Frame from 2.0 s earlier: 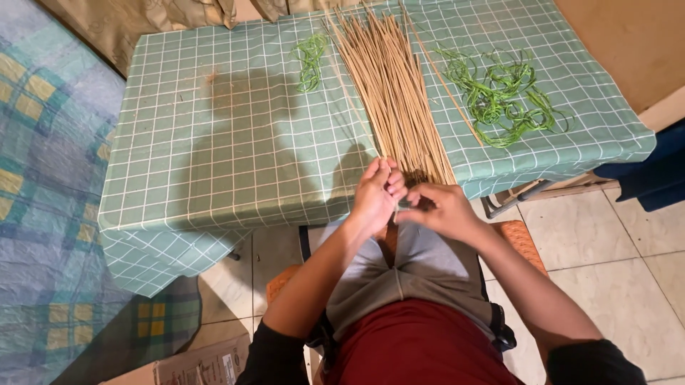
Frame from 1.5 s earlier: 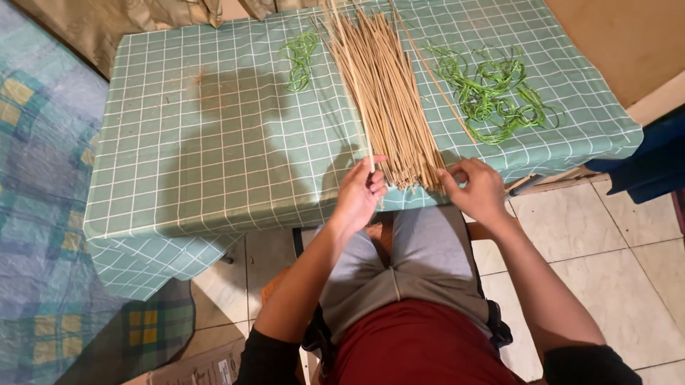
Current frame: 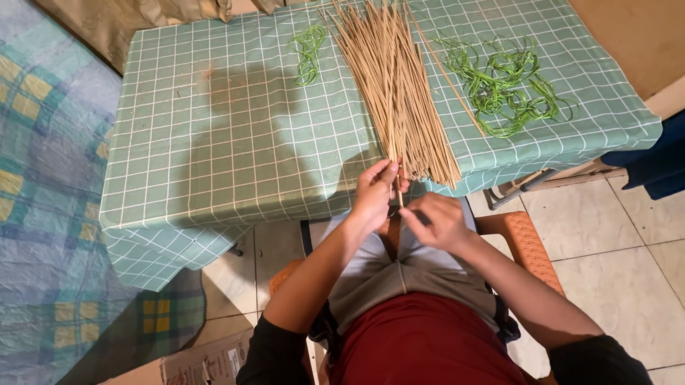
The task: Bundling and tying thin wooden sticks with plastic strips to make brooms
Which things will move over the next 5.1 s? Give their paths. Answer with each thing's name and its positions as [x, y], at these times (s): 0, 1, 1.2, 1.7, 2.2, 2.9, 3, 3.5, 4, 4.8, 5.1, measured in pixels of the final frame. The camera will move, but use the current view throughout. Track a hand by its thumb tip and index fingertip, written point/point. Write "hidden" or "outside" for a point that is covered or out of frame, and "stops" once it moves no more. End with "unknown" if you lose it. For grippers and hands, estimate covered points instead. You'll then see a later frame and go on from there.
small bundle of thin wooden sticks: [391, 107] [362, 98] [360, 98] [370, 100] [370, 105] [362, 105] [362, 104] [356, 95] [354, 103] [345, 93] [339, 93]
left hand: [394, 164]/[403, 162] [373, 155]/[390, 160] [370, 150]/[384, 154] [383, 157]/[394, 157] [385, 160]/[397, 158] [380, 159]/[390, 170] [376, 157]/[385, 169] [365, 150]/[387, 161] [386, 158]/[390, 169] [362, 150]/[374, 171] [361, 150]/[385, 161]
right hand: [403, 209]/[412, 206] [400, 199]/[415, 195] [416, 165]/[433, 175] [436, 167]/[439, 174] [395, 198]/[401, 199] [396, 205]/[414, 199] [398, 207]/[416, 201] [436, 176]/[440, 186] [394, 217]/[402, 218] [419, 157]/[429, 159] [432, 158]/[440, 161]

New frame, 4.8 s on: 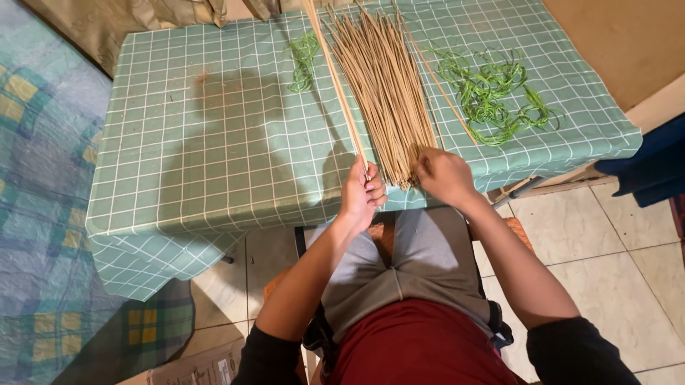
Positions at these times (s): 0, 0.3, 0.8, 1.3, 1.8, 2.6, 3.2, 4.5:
small bundle of thin wooden sticks: [341, 98] [335, 99] [353, 102] [344, 111] [364, 113] [360, 110] [367, 110] [342, 114]
left hand: [358, 155]/[370, 176] [357, 156]/[381, 167] [377, 160]/[393, 168] [369, 157]/[380, 165] [371, 156]/[379, 179] [368, 158]/[386, 169] [361, 154]/[377, 178] [363, 155]/[376, 160]
right hand: [414, 163]/[424, 165] [427, 164]/[435, 166] [395, 221]/[400, 216] [391, 233]/[395, 226] [391, 221]/[401, 210] [394, 232]/[380, 224] [386, 220]/[400, 190] [375, 226]/[385, 218]

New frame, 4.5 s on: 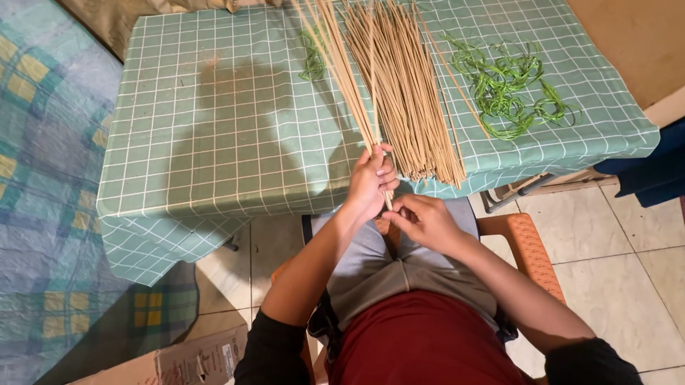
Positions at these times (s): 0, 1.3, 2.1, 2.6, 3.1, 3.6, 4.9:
small bundle of thin wooden sticks: [356, 102] [425, 90] [373, 91] [365, 91] [365, 92] [361, 92] [362, 97]
left hand: [375, 144]/[388, 150] [410, 172]/[416, 198] [370, 140]/[372, 165] [362, 139]/[379, 164] [364, 139]/[384, 161] [365, 140]/[384, 161] [369, 141]/[384, 160]
right hand: [386, 217]/[396, 209] [436, 81]/[413, 91] [467, 164]/[470, 177] [468, 180]/[469, 189] [479, 167]/[478, 180] [464, 180]/[464, 182] [491, 167]/[498, 167]

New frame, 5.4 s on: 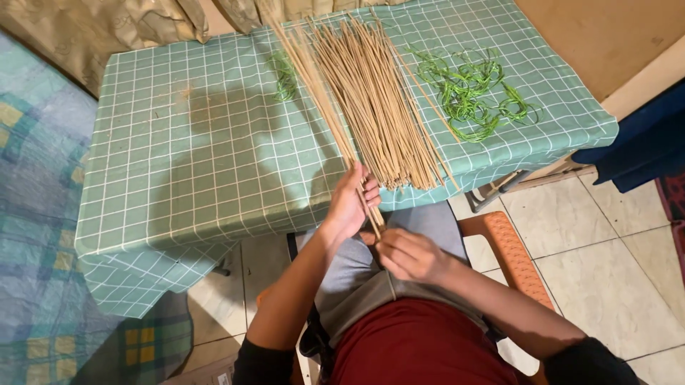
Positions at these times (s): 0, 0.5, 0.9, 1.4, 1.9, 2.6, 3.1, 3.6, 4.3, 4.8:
small bundle of thin wooden sticks: [332, 120] [346, 119] [341, 116] [332, 115] [330, 121] [342, 119] [329, 114] [331, 119] [340, 125] [386, 117]
left hand: [355, 161]/[366, 175] [347, 159]/[362, 184] [341, 160]/[356, 187] [334, 157]/[348, 183] [361, 163]/[367, 174] [341, 158]/[358, 188] [333, 156]/[347, 185] [334, 156]/[359, 174] [335, 155]/[356, 186] [371, 168]/[378, 202]
right hand: [381, 242]/[386, 245] [373, 238]/[387, 232] [376, 233]/[390, 226] [450, 182]/[451, 189] [394, 224]/[393, 228] [376, 238]/[395, 229] [427, 193]/[436, 195] [425, 203]/[429, 217] [368, 245]/[387, 241] [437, 101]/[429, 90]

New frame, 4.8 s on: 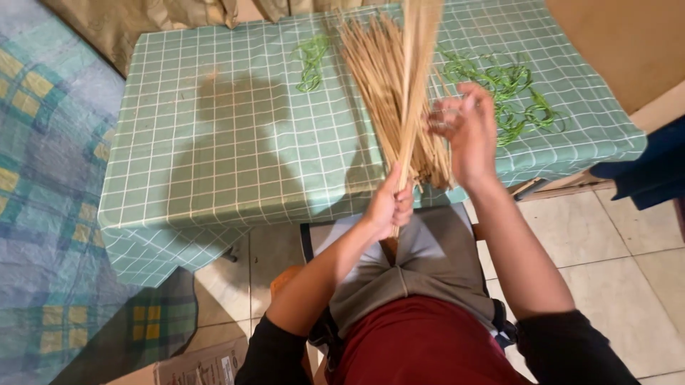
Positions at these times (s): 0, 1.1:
small bundle of thin wooden sticks: [413, 112] [440, 104]
left hand: [394, 163]/[398, 198] [413, 188]/[421, 208]
right hand: [470, 99]/[461, 88] [446, 9]/[452, 22]

